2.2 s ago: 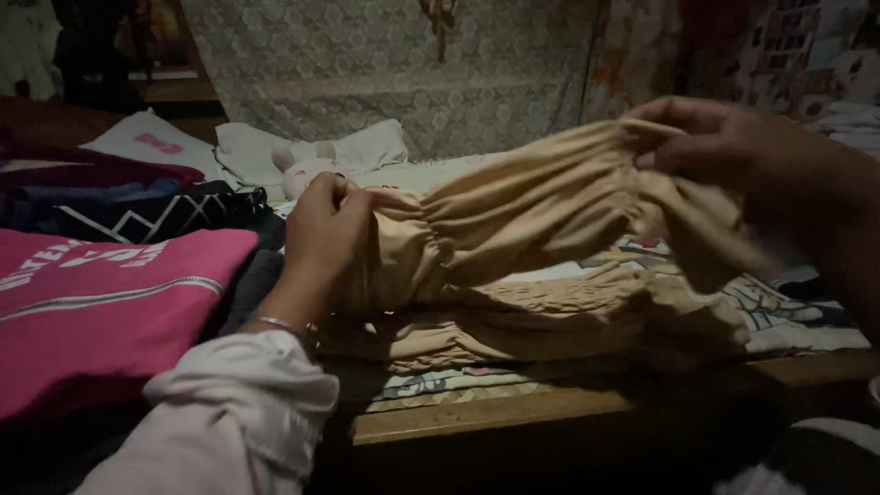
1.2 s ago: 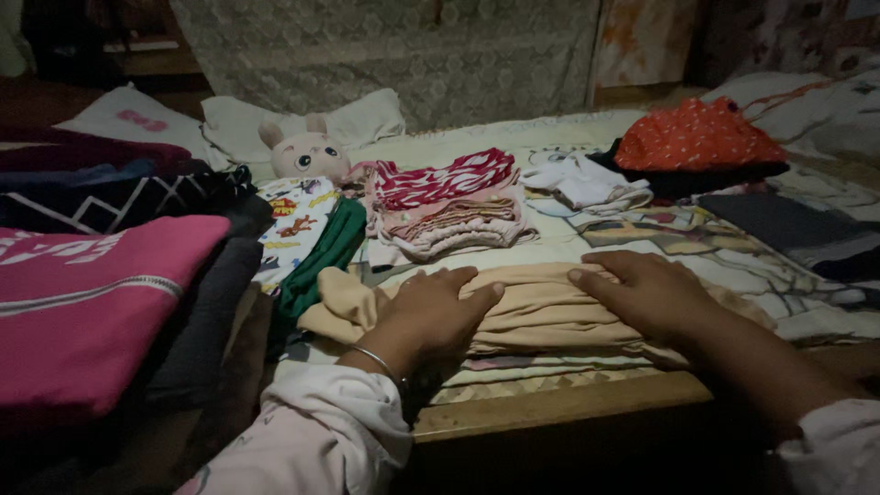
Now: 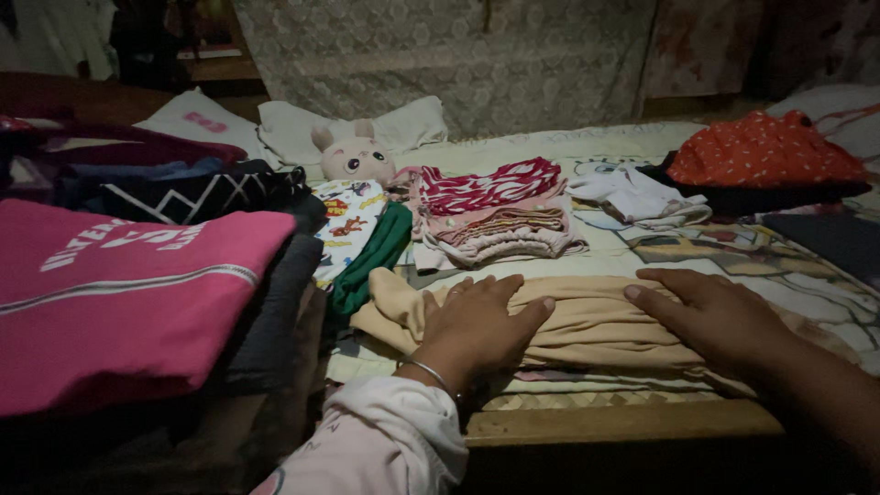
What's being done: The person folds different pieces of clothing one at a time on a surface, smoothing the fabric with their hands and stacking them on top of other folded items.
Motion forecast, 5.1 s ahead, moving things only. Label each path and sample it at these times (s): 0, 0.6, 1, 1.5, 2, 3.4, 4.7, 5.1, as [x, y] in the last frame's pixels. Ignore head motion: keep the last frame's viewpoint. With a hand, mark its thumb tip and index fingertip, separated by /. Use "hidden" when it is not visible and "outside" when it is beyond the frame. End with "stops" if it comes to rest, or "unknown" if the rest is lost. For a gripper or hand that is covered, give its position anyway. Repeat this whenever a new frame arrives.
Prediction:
beige smocked garment: [577, 326] [577, 326] [577, 326] [577, 326] [577, 326] [610, 302] [492, 277] [484, 303]
left hand: [548, 304]/[515, 279] [538, 305]/[506, 284] [539, 307]/[507, 286] [537, 309]/[508, 288] [538, 311]/[507, 289] [607, 279]/[538, 241] [393, 231]/[445, 231] [460, 198]/[425, 174]
right hand: [629, 291]/[651, 283] [619, 288]/[643, 285] [622, 289]/[645, 292] [624, 289]/[641, 291] [616, 288]/[642, 291] [740, 256]/[711, 288] [546, 210]/[537, 207] [530, 304]/[521, 284]

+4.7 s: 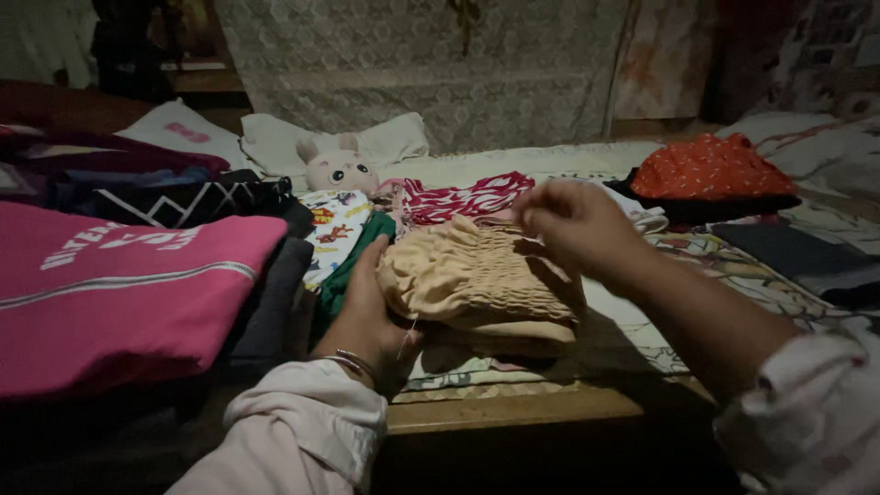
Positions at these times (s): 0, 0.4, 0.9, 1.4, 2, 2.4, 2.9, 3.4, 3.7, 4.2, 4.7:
beige smocked garment: [478, 282] [469, 305] [479, 319] [498, 316] [514, 302] [550, 287] [551, 242] [551, 281] [557, 284] [557, 298] [532, 287]
left hand: [387, 239]/[434, 239] [448, 209]/[417, 187] [502, 283]/[501, 283] [491, 305]/[491, 288] [573, 370]/[536, 265] [569, 342]/[567, 269] [500, 215]/[497, 229] [517, 240]/[512, 228] [522, 266]/[517, 259] [545, 299]/[547, 267] [474, 291]/[468, 297]
right hand: [525, 219]/[517, 217] [512, 304]/[505, 288] [519, 304]/[511, 287] [570, 321]/[553, 279] [582, 313]/[543, 274] [595, 278]/[559, 254] [630, 217]/[609, 234] [608, 252]/[597, 273] [597, 242]/[598, 240] [585, 264]/[572, 255] [579, 264]/[564, 269]

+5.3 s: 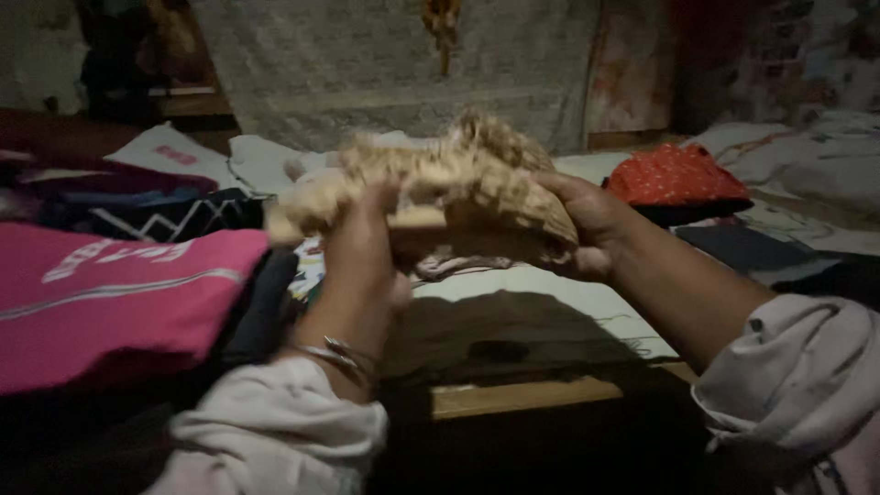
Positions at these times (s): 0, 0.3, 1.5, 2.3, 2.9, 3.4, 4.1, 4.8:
beige smocked garment: [433, 195] [201, 139] outside [12, 253] [57, 263] [92, 272] stops
white cartoon-print garment: [308, 268] [308, 268] [308, 268] [308, 268] [308, 268] [320, 238] [318, 229] [338, 176]
left hand: [384, 173]/[400, 172] [158, 88]/[171, 95] [152, 239]/[162, 240] [246, 243]/[239, 236] [245, 242]/[241, 241] [249, 243]/[248, 240] [243, 243]/[247, 241] [255, 236]/[246, 236]
right hand: [523, 175]/[493, 193] [360, 147]/[337, 168] [140, 293]/[147, 218] [342, 259]/[341, 257] [307, 287]/[290, 265] [313, 312]/[285, 285] [296, 275]/[307, 275] [379, 135]/[361, 142]

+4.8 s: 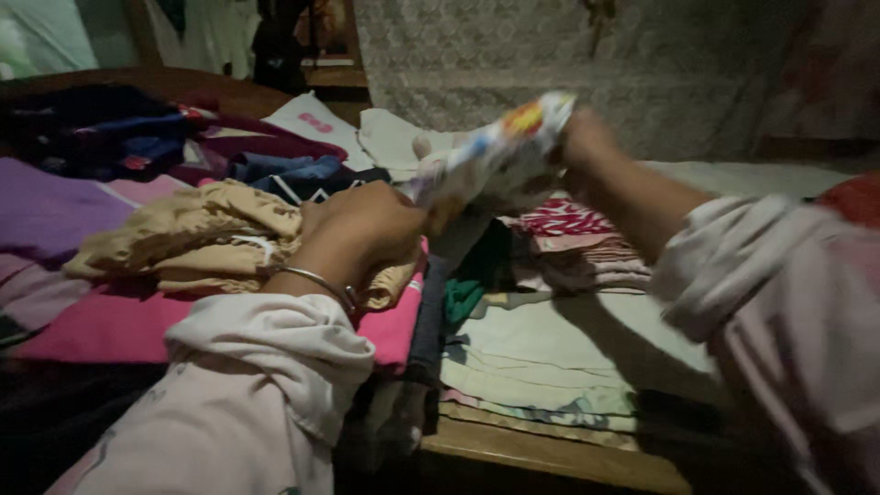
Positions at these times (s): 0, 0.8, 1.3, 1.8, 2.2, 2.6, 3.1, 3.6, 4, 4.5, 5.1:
white cartoon-print garment: [492, 158] [606, 68] [557, 95] outside [125, 135] stops
left hand: [419, 223]/[403, 220] [463, 77]/[498, 195] [498, 39]/[515, 58] [257, 22]/[276, 40] [387, 175]/[368, 173] [389, 187]/[375, 216] [383, 185]/[366, 221] [386, 188]/[369, 222] [381, 185]/[366, 220] [381, 187]/[367, 222] [374, 188]/[367, 225]
right hand: [553, 114]/[527, 121] outside [659, 24]/[593, 40] [549, 93]/[539, 105] [544, 204]/[530, 218] [488, 268]/[487, 256] [444, 358]/[416, 296] [441, 346]/[421, 308] [468, 294]/[480, 280] [388, 254]/[391, 266] [469, 256]/[488, 255]

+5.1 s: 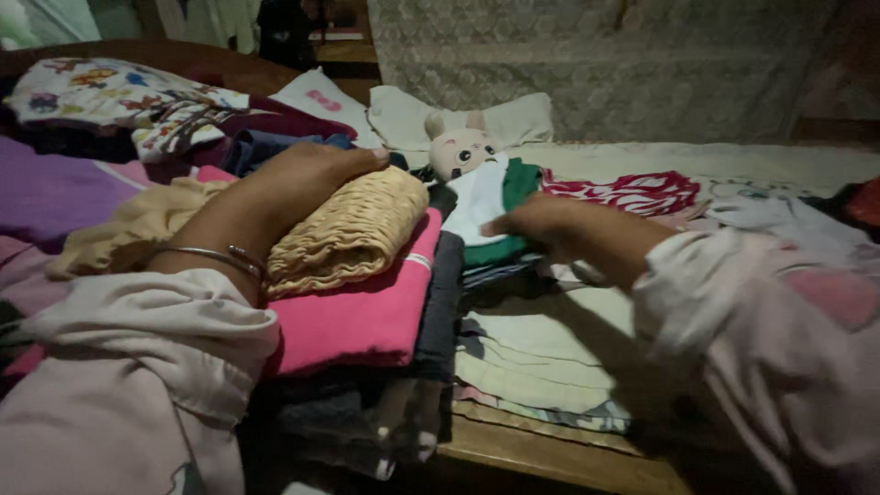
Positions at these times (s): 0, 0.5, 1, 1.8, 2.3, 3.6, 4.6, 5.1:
folded stack with green shirt: [502, 241] [664, 278] stops
white T-shirt: [477, 202] [512, 228] [508, 221] [613, 318] [778, 393] [826, 394] outside [876, 333]
left hand: [387, 159]/[380, 198] [387, 157]/[380, 193] [387, 164]/[378, 184] [548, 251]/[507, 230] [667, 371]/[641, 329] [723, 284]/[717, 277] outside [594, 118]/[583, 136]
right hand: [482, 232]/[501, 232] [548, 281]/[541, 241] [534, 256]/[535, 254] [725, 347]/[696, 334] outside [850, 306]/[831, 297] outside outside

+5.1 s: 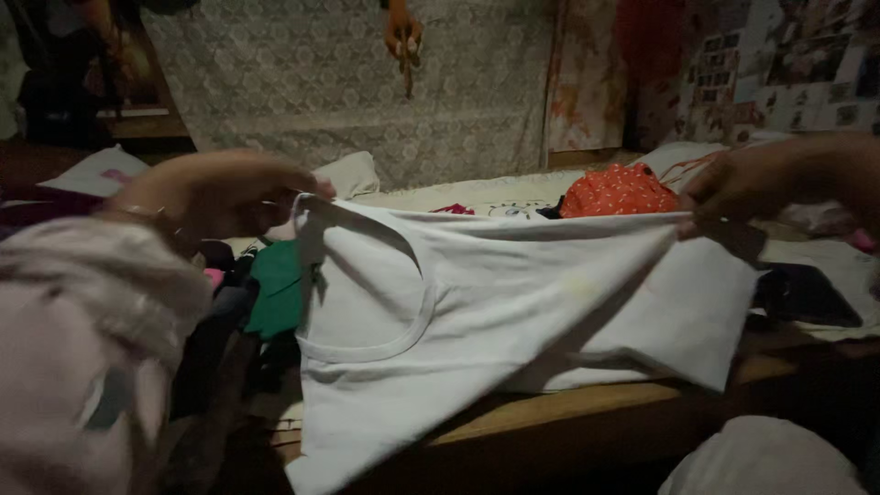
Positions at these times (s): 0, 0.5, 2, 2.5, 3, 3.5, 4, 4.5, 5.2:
white T-shirt: [502, 302] [497, 124] [522, 338] [522, 338] [522, 338] [519, 341] [519, 344] stops
left hand: [316, 186]/[313, 199] [303, 77]/[288, 63] [497, 393]/[473, 338] [446, 385]/[424, 342] [369, 360]/[371, 339] [378, 370]/[369, 357] [362, 382]/[365, 369] [349, 387]/[361, 362] [344, 363]/[351, 361]
right hand: [686, 225]/[695, 230] [714, 147]/[718, 151] [561, 357]/[591, 319] [583, 330]/[604, 300] [445, 364]/[455, 331] [453, 357]/[472, 329] [479, 358]/[471, 346] [490, 358]/[473, 343] [467, 364]/[487, 376]

